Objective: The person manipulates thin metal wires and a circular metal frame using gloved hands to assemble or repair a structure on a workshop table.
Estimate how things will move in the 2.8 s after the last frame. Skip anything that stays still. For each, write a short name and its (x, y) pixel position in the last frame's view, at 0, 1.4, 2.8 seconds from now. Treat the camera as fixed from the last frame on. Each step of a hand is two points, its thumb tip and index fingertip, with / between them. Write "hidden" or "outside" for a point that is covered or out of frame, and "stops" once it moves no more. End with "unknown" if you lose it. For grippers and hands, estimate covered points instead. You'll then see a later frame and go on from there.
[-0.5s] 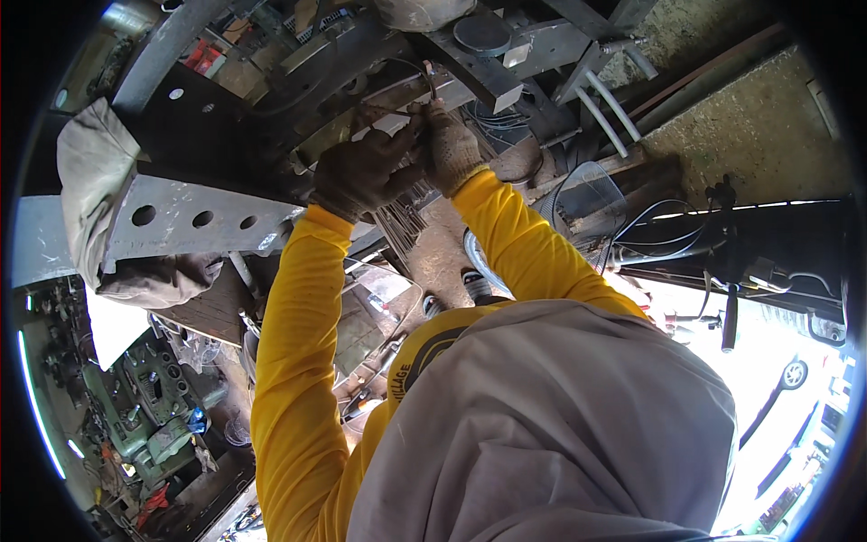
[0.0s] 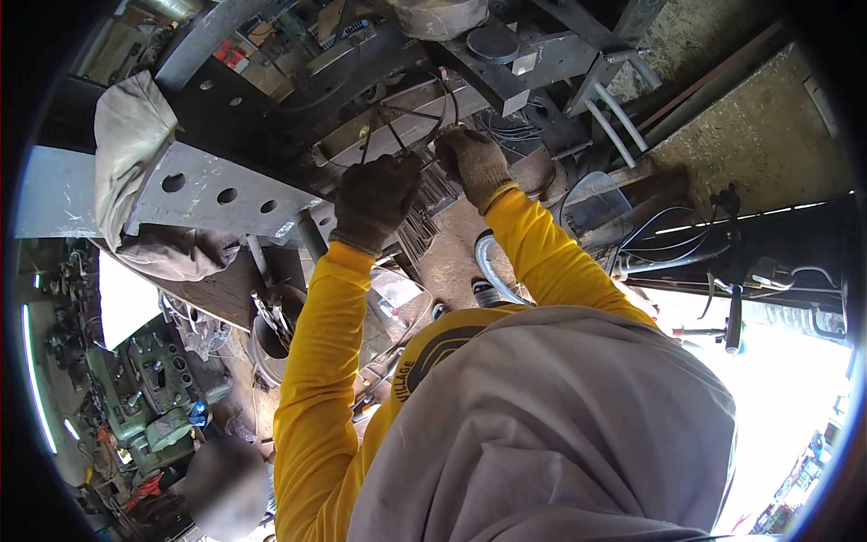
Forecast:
circular metal frame with wire spokes: (400, 119) (379, 126) (342, 184)
left hand: (422, 175)/(418, 162) (430, 201)/(411, 158) (382, 247)/(377, 230)
right hand: (445, 153)/(437, 142) (451, 163)/(442, 167) (405, 199)/(397, 191)

